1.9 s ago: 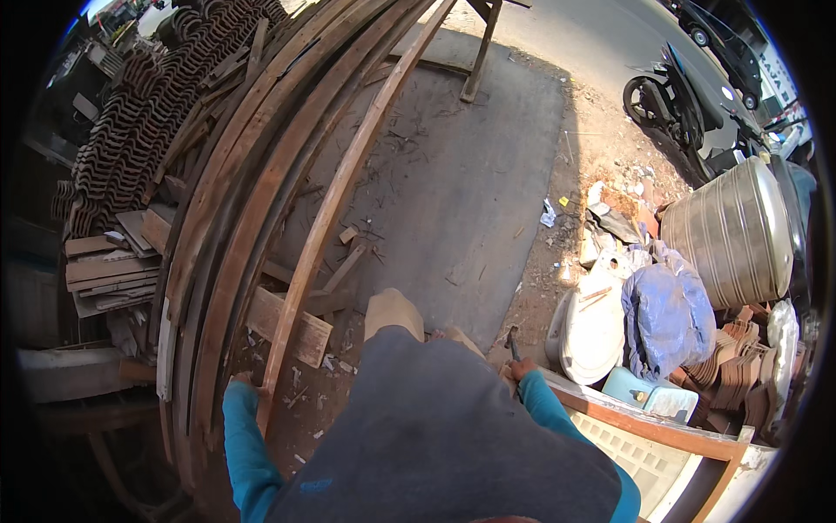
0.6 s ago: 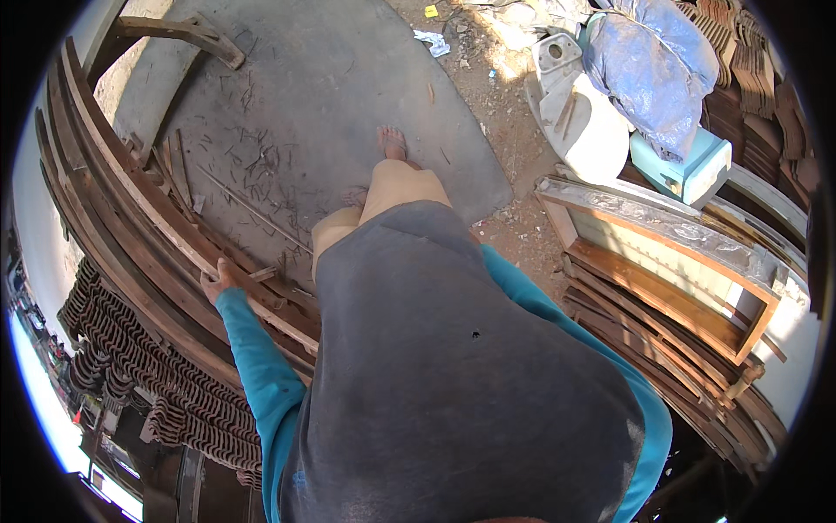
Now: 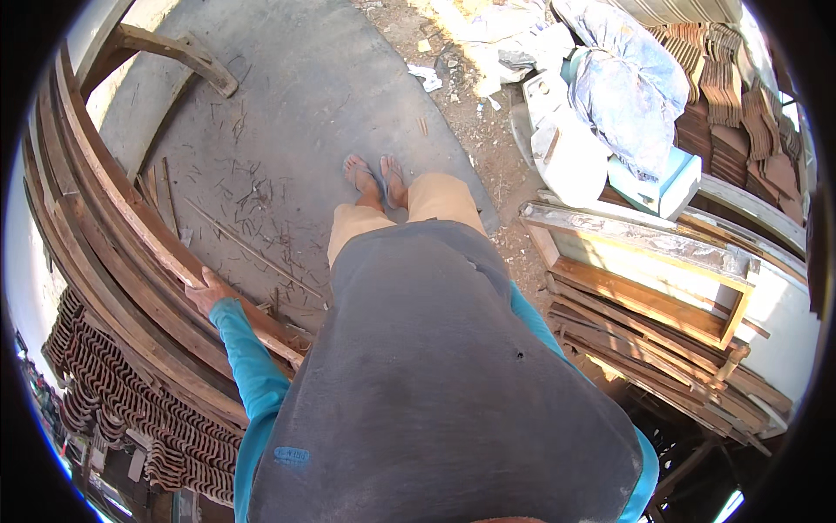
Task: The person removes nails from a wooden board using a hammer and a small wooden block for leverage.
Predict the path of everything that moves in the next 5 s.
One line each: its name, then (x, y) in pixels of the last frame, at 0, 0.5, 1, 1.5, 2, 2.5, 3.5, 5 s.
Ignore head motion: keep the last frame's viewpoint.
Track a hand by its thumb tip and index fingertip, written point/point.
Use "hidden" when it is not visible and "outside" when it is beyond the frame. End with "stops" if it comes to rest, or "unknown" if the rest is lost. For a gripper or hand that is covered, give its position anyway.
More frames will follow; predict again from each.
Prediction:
long reddish wooden board: (163, 246) (201, 264) (194, 257) (173, 227) (164, 212) (182, 189) (232, 221) (232, 221)
claw hammer with dark pipe handle: hidden hidden hidden hidden (397, 16) (363, 51) hidden hidden
left hand: (204, 266)/(188, 283) (209, 268)/(193, 279) (207, 265)/(193, 279) (172, 236)/(146, 260) (161, 221)/(151, 233) (172, 254)/(191, 248) (169, 343)/(176, 346) (51, 160)/(49, 165)
right hand: (493, 258)/(499, 258) (501, 227)/(511, 226) (498, 192)/(508, 191) (471, 108)/(482, 106) (397, 29)/(418, 33) (371, 66)/(388, 59) unknown

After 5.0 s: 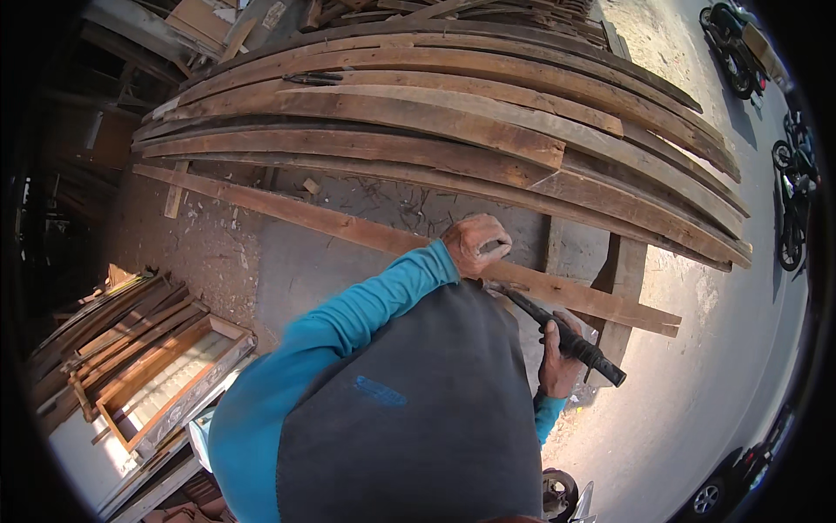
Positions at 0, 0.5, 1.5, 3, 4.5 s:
claw hammer with dark pipe handle: (555, 327) (504, 252) (360, 230) (576, 360) (701, 418)
small wooden block: hidden hidden hidden (430, 284) (567, 315)
left hand: (503, 248)/(504, 242) (379, 252)/(378, 246) (411, 35)/(393, 20) (446, 305)/(438, 279) (574, 327)/(573, 324)
right hand: (546, 324)/(552, 317) (503, 238)/(505, 238) (359, 216)/(367, 221) (561, 352)/(569, 336) (707, 416)/(701, 401)

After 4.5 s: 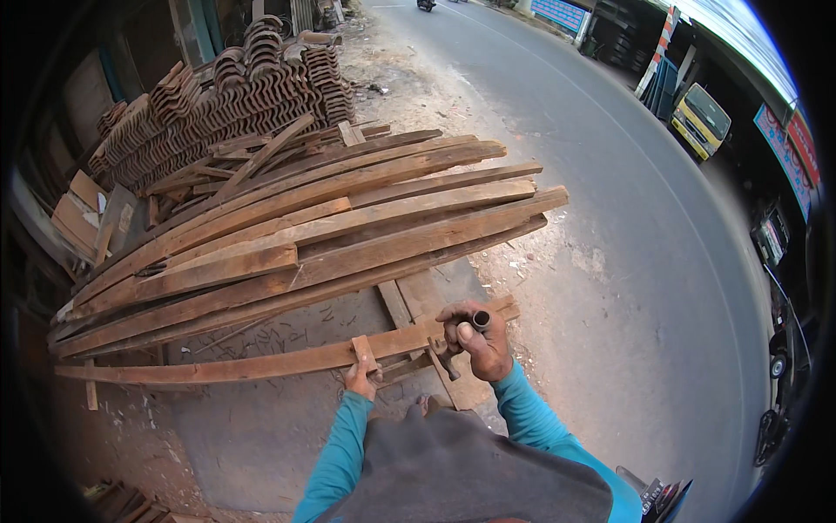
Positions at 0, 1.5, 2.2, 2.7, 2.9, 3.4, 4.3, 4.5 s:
claw hammer with dark pipe handle: (462, 335) (236, 282) (304, 259) (352, 243) (304, 245) (286, 277) (284, 295) (319, 281)
left hand: (360, 357)/(369, 357) (318, 343)/(326, 348) (265, 265)/(258, 287) (231, 312)/(234, 335) (226, 333)/(229, 356) (228, 344)/(234, 366) (220, 343)/(232, 364) (225, 336)/(236, 357)
right hand: (459, 326)/(442, 320) (218, 285)/(241, 291) (226, 259)/(230, 270) (301, 260)/(313, 264) (283, 279)/(302, 268) (289, 277)/(312, 282) (302, 263)/(317, 279) (344, 240)/(351, 262)

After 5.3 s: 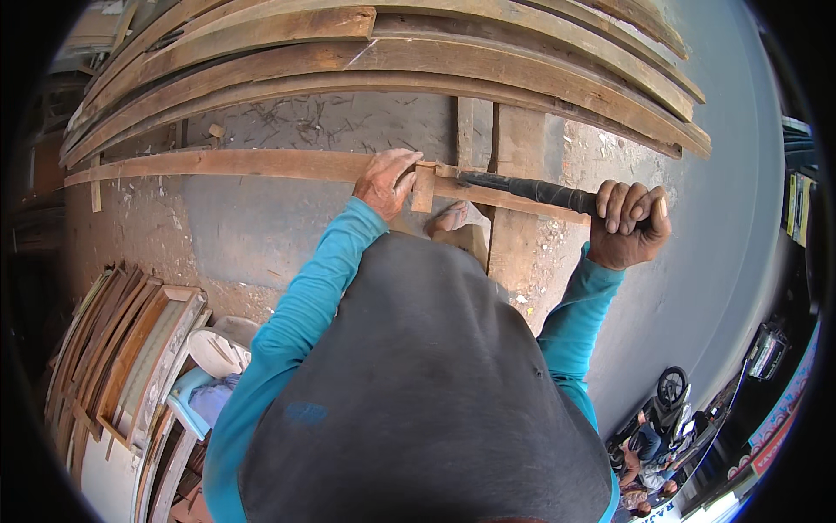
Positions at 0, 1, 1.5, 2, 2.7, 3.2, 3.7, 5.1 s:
long reddish wooden board: (307, 165) (307, 165) (235, 168) (156, 184) (151, 177) (159, 170) (160, 170) (155, 182)
claw hammer with dark pipe handle: (542, 192) (401, 251) (124, 261) (100, 197) (151, 145) (118, 167) (88, 207) (105, 194)
small wooden block: (423, 187) (400, 207) (194, 188) (172, 194) (122, 176) (126, 166) (122, 172) (130, 219)
left hand: (407, 174)/(413, 155) (395, 232)/(375, 195) (202, 194)/(183, 189) (182, 195)/(168, 188) (141, 172)/(130, 173) (149, 158)/(138, 158) (150, 159)/(141, 162) (182, 187)/(173, 186)
right hand: (666, 200)/(642, 216) (497, 259)/(486, 254) (81, 250)/(110, 241) (69, 187)/(82, 167) (108, 83)/(126, 89) (76, 115)/(89, 124) (64, 182)/(74, 180) (73, 195)/(83, 185)

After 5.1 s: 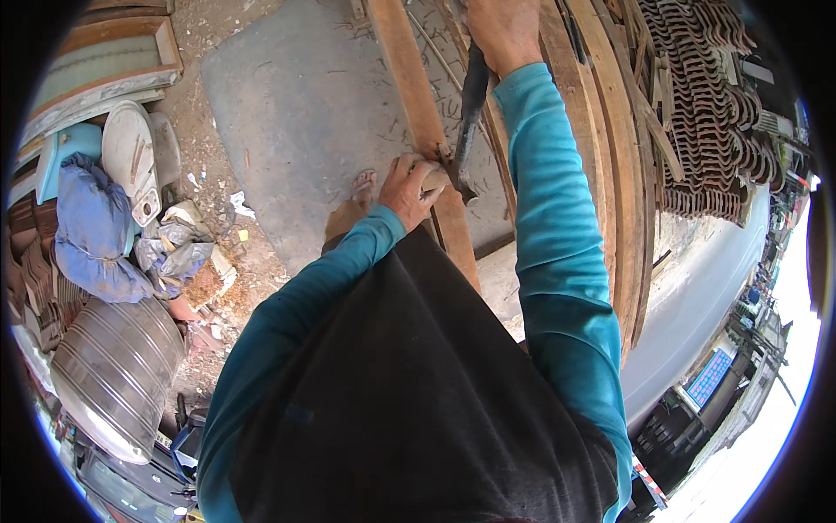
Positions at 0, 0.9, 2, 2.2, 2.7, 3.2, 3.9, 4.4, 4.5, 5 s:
long reddish wooden board: (418, 105) (387, 93) (418, 106) (418, 106) (418, 106) (418, 106) (418, 106) (418, 106) (415, 85) (418, 85)
claw hammer with dark pipe handle: (473, 94) (596, 38) (607, 286) (591, 323) (593, 291) (487, 83) (399, 44) (419, 58) (436, 79) (553, 175)
small wooden block: (432, 182) (587, 181) (587, 181) (559, 262) (504, 203) (434, 162) (431, 163) (445, 172) stops
left hand: (438, 187)/(435, 166) (416, 82)/(383, 71) (475, 165)/(481, 137) (480, 219)/(505, 201) (458, 197)/(461, 172) (435, 178)/(429, 154) (427, 178)/(422, 152) (409, 78)/(372, 67) (412, 72)/(384, 57) (441, 72)/(383, 57)
right hand: outside (606, 19)/(569, 21) (624, 334)/(603, 328) (615, 364)/(591, 353) (625, 329)/(601, 312) outside/(485, 0) outside outside outside (566, 97)/(571, 131)

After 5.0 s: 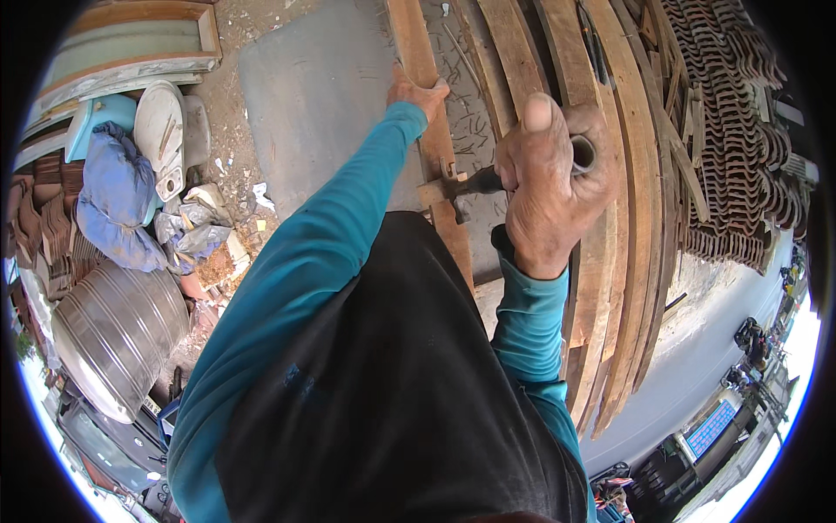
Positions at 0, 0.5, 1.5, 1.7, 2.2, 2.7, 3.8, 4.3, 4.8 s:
claw hammer with dark pipe handle: (491, 179) (495, 166) (525, 226) (528, 228) (558, 229) (532, 245) (532, 292) (543, 345) (491, 280)
small wooden block: (439, 191) (439, 191) (439, 191) (439, 191) (439, 191) (439, 191) (437, 210) (434, 199) (490, 136)
left hand: (445, 86)/(393, 67) (446, 74)/(399, 57) (447, 85)/(404, 70) (442, 82)/(400, 68) (449, 79)/(408, 68) (446, 75)/(407, 63) (434, 223)/(434, 200) (432, 209)/(442, 199) (474, 129)/(482, 135)
right hand: (504, 89)/(520, 132) (549, 168)/(547, 202) (545, 244)/(541, 258) (547, 216)/(545, 240) (537, 239)/(536, 245) (556, 310)/(553, 318) (599, 364)/(581, 356) (614, 430)/(594, 423) (583, 355)/(548, 350)

